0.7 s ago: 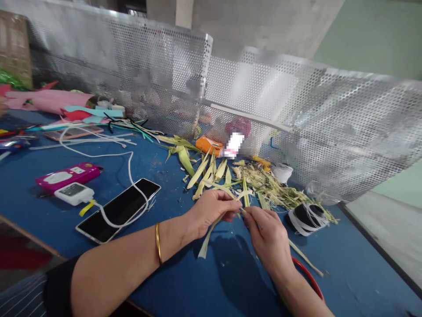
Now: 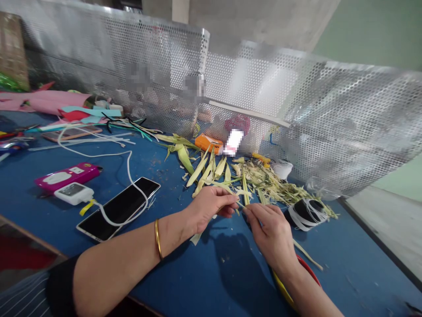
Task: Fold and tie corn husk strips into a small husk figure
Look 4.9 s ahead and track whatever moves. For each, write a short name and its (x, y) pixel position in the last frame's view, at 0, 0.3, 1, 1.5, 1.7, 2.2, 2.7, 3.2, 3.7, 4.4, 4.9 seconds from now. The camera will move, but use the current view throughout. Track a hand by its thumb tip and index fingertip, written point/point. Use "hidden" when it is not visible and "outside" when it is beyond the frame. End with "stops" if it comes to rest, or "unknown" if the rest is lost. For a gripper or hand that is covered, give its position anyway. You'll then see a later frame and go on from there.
knotted corn husk strips: (238, 204) (236, 201) (245, 213) (240, 206) (238, 207) (238, 207) (238, 206) (240, 198) (237, 202) (245, 217) (240, 207)
left hand: (240, 195)/(236, 201) (237, 191)/(238, 202) (249, 213)/(246, 219) (244, 205)/(244, 203) (243, 207)/(243, 204) (243, 205)/(243, 200) (243, 204)/(243, 200) (238, 196)/(241, 198) (239, 200)/(238, 201) (249, 221)/(245, 222) (245, 202)/(242, 212)
right hand: (247, 210)/(247, 222) (244, 205)/(239, 211) (251, 202)/(250, 213) (233, 213)/(231, 224) (236, 214)/(239, 229) (233, 216)/(238, 230) (233, 214)/(233, 228) (248, 207)/(248, 209) (245, 210)/(244, 223) (248, 206)/(250, 217) (251, 200)/(245, 210)

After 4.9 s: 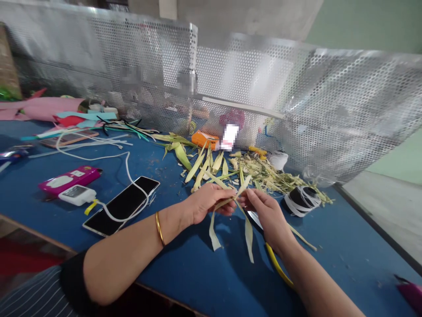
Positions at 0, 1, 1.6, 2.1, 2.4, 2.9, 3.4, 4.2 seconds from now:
knotted corn husk strips: (235, 197) (239, 220) (227, 196) (230, 195) (228, 196) (227, 193) (234, 199) (238, 197)
left hand: (240, 192)/(237, 201) (241, 229)/(230, 237) (232, 192)/(229, 201) (232, 194)/(239, 195) (237, 189)/(238, 189) (242, 199)/(238, 198) (243, 196)/(240, 197) (239, 200)/(238, 197)
right hand: (245, 190)/(241, 200) (239, 199)/(244, 207) (239, 210)/(237, 210) (241, 204)/(235, 204) (238, 205)/(231, 202) (230, 214)/(220, 212) (239, 200)/(239, 204) (240, 194)/(242, 203)

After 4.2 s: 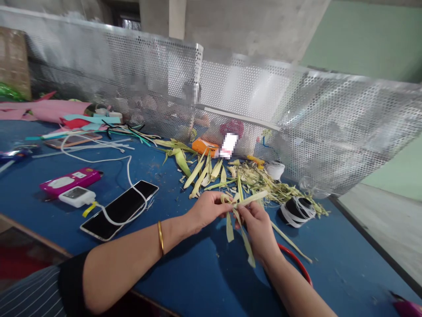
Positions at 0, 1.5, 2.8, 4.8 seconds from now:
knotted corn husk strips: (235, 205) (231, 199) (232, 205) (239, 216)
left hand: (236, 208)/(235, 205) (232, 203)/(232, 200) (232, 208)/(229, 204) (236, 217)/(233, 213)

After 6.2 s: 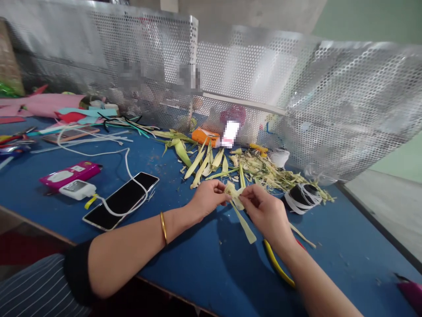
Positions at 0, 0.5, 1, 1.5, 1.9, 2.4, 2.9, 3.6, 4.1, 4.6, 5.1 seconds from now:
knotted corn husk strips: (233, 195) (235, 196) (241, 212) (243, 217) (240, 208) (239, 201) (230, 189) (231, 190) (226, 187) (232, 192) (237, 199)
left hand: (232, 198)/(229, 193) (236, 201)/(232, 197) (239, 214)/(238, 211) (246, 227)/(246, 228) (246, 213)/(239, 218) (244, 207)/(240, 213) (238, 190)/(238, 191) (239, 192)/(238, 191) (234, 187)/(234, 187) (237, 193)/(235, 193) (245, 200)/(240, 205)
right hand: (241, 198)/(243, 200) (242, 195)/(240, 197) (241, 194)/(242, 203) (258, 182)/(256, 190) (254, 184)/(252, 184) (244, 189)/(245, 197) (247, 197)/(246, 201) (231, 206)/(239, 219) (237, 203)/(238, 205) (237, 199)/(241, 213) (244, 191)/(241, 200)

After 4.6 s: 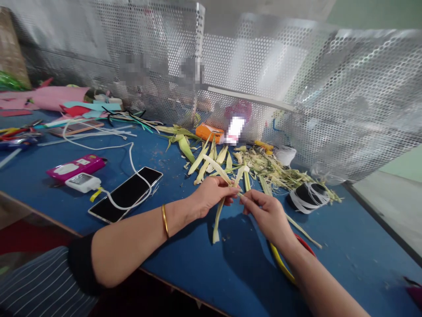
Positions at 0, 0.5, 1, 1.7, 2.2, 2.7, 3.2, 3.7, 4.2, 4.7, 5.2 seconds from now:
knotted corn husk strips: (236, 188) (241, 196) (243, 202) (246, 201) (236, 194) (234, 191) (233, 191) (235, 190) (243, 195) (243, 199) (245, 203)
left hand: (241, 190)/(239, 190) (250, 198)/(244, 203) (252, 209)/(244, 214) (254, 217)/(249, 228) (243, 188)/(242, 194) (240, 189)/(239, 189) (240, 189)/(238, 188) (239, 188)/(236, 190) (250, 194)/(242, 204) (248, 193)/(246, 205) (248, 211)/(245, 219)
right hand: (241, 196)/(245, 210) (249, 188)/(246, 197) (252, 187)/(258, 206) (248, 190)/(250, 201) (239, 197)/(244, 212) (238, 204)/(229, 200) (236, 209)/(225, 207) (239, 197)/(242, 211) (247, 188)/(246, 199) (259, 180)/(256, 196) (242, 194)/(246, 207)

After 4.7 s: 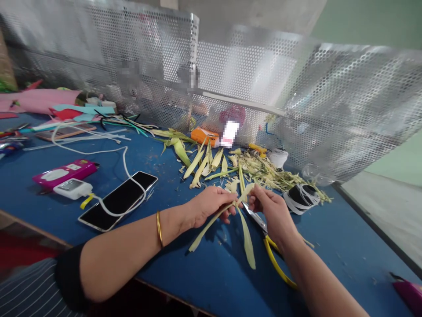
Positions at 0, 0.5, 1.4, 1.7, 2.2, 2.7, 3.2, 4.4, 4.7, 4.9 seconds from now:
knotted corn husk strips: (238, 202) (239, 206) (232, 195) (231, 192) (231, 194) (237, 198) (231, 192) (230, 195) stops
left hand: (242, 196)/(240, 208) (243, 214)/(240, 222) (234, 191)/(235, 194) (234, 189)/(235, 188) (235, 194)/(235, 191) (245, 201)/(237, 212) (236, 188)/(234, 197) (229, 193)/(230, 200) (229, 194)/(232, 198) (231, 194)/(235, 197)
right hand: (253, 183)/(250, 199) (237, 197)/(240, 210) (237, 198)/(239, 211) (236, 199)/(236, 200) (229, 205)/(235, 221) (243, 191)/(240, 197) (240, 193)/(238, 206) (247, 200)/(245, 201) (239, 203)/(236, 207) (239, 202)/(235, 205)

